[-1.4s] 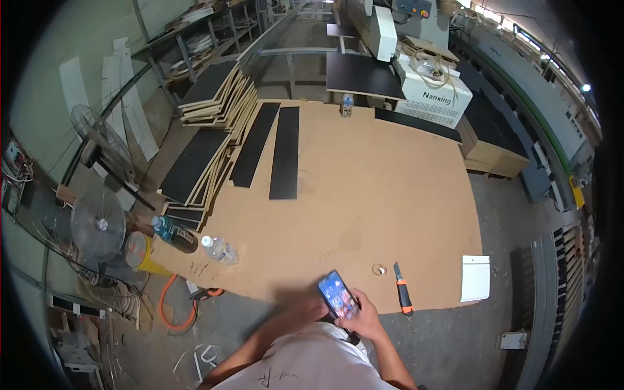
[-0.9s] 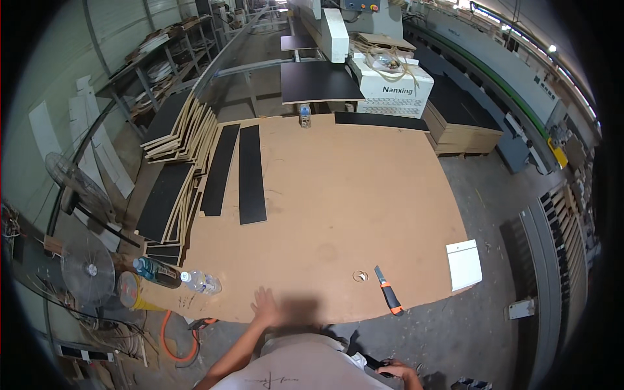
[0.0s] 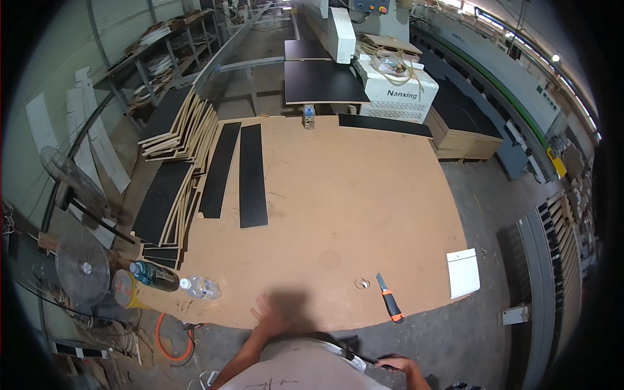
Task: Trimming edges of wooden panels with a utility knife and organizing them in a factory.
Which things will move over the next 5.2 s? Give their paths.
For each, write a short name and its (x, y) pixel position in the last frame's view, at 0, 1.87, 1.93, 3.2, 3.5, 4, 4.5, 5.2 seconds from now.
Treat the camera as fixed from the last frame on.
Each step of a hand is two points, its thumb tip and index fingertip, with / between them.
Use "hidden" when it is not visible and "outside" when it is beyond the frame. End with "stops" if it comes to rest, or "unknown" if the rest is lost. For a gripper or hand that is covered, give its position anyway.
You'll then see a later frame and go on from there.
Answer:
small white panel: (463, 273) (463, 273) (463, 273) (458, 272) (446, 272) (457, 267) (451, 262) (449, 207)
left hand: (297, 321)/(268, 297) (293, 318)/(269, 293) (292, 318)/(268, 292) (444, 293)/(438, 275) (444, 280)/(433, 264) (457, 273)/(443, 264) (453, 266)/(438, 280) (455, 228)/(442, 234)
right hand: (376, 364)/(379, 369) (358, 367)/(354, 364) (362, 370)/(355, 366) outside (432, 381)/(427, 380) (488, 343)/(485, 338) (502, 251)/(495, 252) (449, 195)/(446, 196)

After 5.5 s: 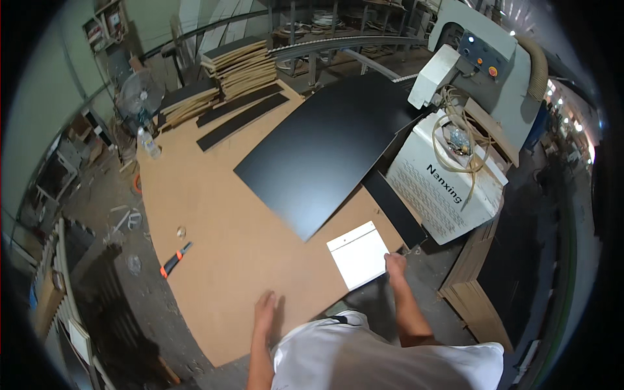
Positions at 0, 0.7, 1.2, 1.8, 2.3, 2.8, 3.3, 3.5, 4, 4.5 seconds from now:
large black panel: (307, 168) (319, 155) (329, 119) (356, 101) (362, 102) (341, 120) (276, 181) (262, 212) (244, 212) (236, 201)
large black panel: (368, 100) (368, 100) (368, 100) (368, 100) (388, 130) (372, 148) (328, 195) (321, 216) (296, 224) (266, 213)
left hand: (274, 298)/(273, 294) (282, 212)/(268, 218) (299, 159)/(288, 160) (343, 128)/(333, 120) (360, 128)/(356, 130) (323, 153)/(321, 154) (256, 244)/(255, 251) (251, 272)/(260, 286) (214, 269)/(224, 268) (194, 262)/(202, 259)
right hand: (386, 257)/(386, 257) (349, 190)/(348, 193) (362, 173)/(364, 175) (395, 140)/(391, 147) (380, 141)/(384, 144) (379, 156)/(371, 160) (342, 189)/(341, 189) (340, 221)/(341, 221) (335, 204)/(335, 207) (293, 180)/(291, 170)

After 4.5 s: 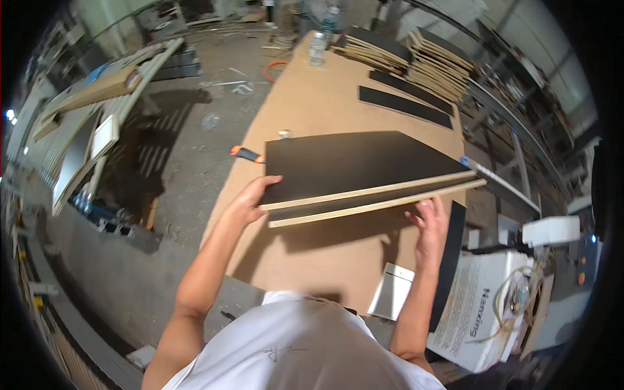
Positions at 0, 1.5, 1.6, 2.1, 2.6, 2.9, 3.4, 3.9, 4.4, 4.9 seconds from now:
large black panel: (356, 166) (349, 185) (348, 185) (344, 180) (315, 158) stops
large black panel: (371, 200) (378, 230) (383, 238) (447, 278) (461, 306) (464, 290) (413, 219) (201, 230) (97, 258) (73, 239)
left hand: (278, 178)/(286, 182) (266, 200)/(272, 203) (262, 198)/(268, 201) (262, 193)/(268, 195) (259, 194)/(252, 191) (321, 232)/(319, 224) (348, 248)/(353, 244) (188, 287)/(196, 280) (122, 320)/(127, 312) (86, 298)/(87, 291)
right hand: (422, 203)/(425, 193) (392, 224)/(385, 220) (399, 234)/(395, 231) (450, 292)/(450, 288) (468, 339)/(470, 334) (484, 333)/(486, 323) (480, 259)/(471, 246) (327, 248)/(319, 231) (124, 239)/(121, 224) (85, 202)/(84, 203)

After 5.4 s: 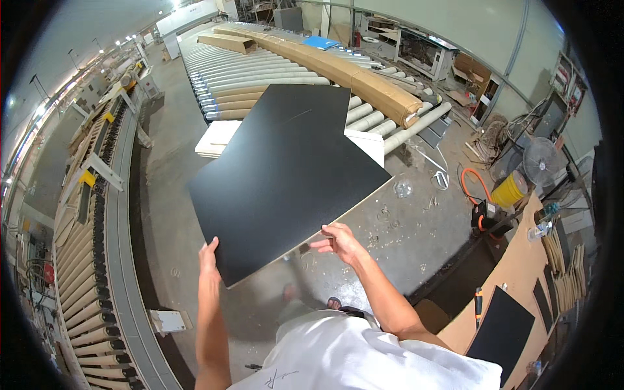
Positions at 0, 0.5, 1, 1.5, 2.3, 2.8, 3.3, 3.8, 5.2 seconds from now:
large black panel: (283, 190) (280, 149) (294, 146) (306, 142) stops
curled edge banding strip: hidden hidden hidden (386, 176) (364, 214) (335, 183) (339, 183) (317, 238) (301, 209)
left hand: (216, 237)/(219, 236) (232, 181)/(233, 179) (285, 157)/(275, 142) (368, 153)/(354, 129) (369, 150)/(354, 128) (351, 161)/(346, 142) (350, 166)/(342, 145) unknown
right hand: (324, 226)/(323, 230) (357, 209)/(353, 212) (385, 180)/(392, 174) (390, 167)/(392, 170) (372, 202)/(373, 209) (375, 201)/(388, 207) (348, 181)/(351, 185) (323, 230)/(327, 235) (319, 203)/(322, 215)

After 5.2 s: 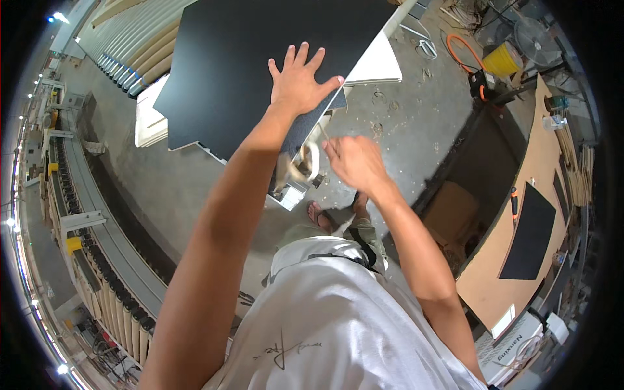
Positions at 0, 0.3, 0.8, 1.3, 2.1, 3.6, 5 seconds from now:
large black panel: (263, 73) (263, 73) (263, 73) (263, 73) (292, 42) hidden hidden
large black panel: hidden hidden hidden hidden hidden (561, 308) (554, 295)
curled edge banding strip: (306, 162) (318, 250) (333, 321) (408, 306) (415, 323) (442, 352) hidden
left hand: (341, 84)/(320, 50) (347, 62)/(324, 32) (350, 48)/(326, 21) (330, 57)/(320, 38) (289, 117)/(281, 101) (496, 278)/(500, 269) (517, 276)/(519, 264)
right hand: (330, 147)/(338, 158) (336, 226)/(345, 234) (352, 315)/(350, 313) (414, 312)/(413, 305) (422, 329)/(422, 322) (440, 363)/(439, 360) (526, 292)/(521, 290)

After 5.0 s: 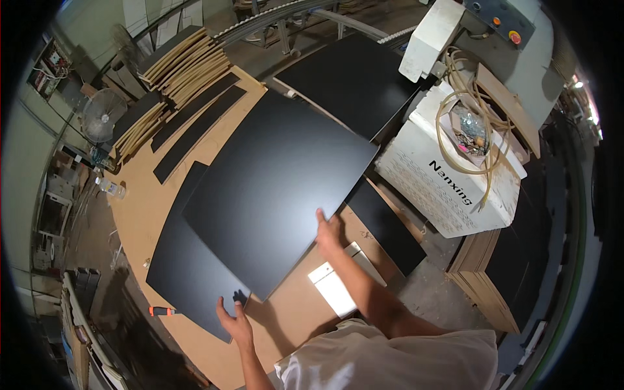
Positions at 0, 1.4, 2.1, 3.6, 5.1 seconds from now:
large black panel: (190, 268) (190, 268) (190, 268) (217, 251) (232, 270)
large black panel: (278, 190) (231, 240) hidden (185, 273) (203, 284)
large black panel: (349, 86) (349, 86) (192, 315) (184, 270) (168, 300)
left hand: (236, 305)/(221, 300) (271, 235)/(267, 234) (210, 318)/(223, 315) (224, 318)/(216, 318) (174, 335)/(185, 336)
right hand: (319, 211)/(323, 211) (322, 201)/(322, 206) (256, 342)/(265, 342) (283, 192)/(287, 174) (273, 176)/(285, 175)

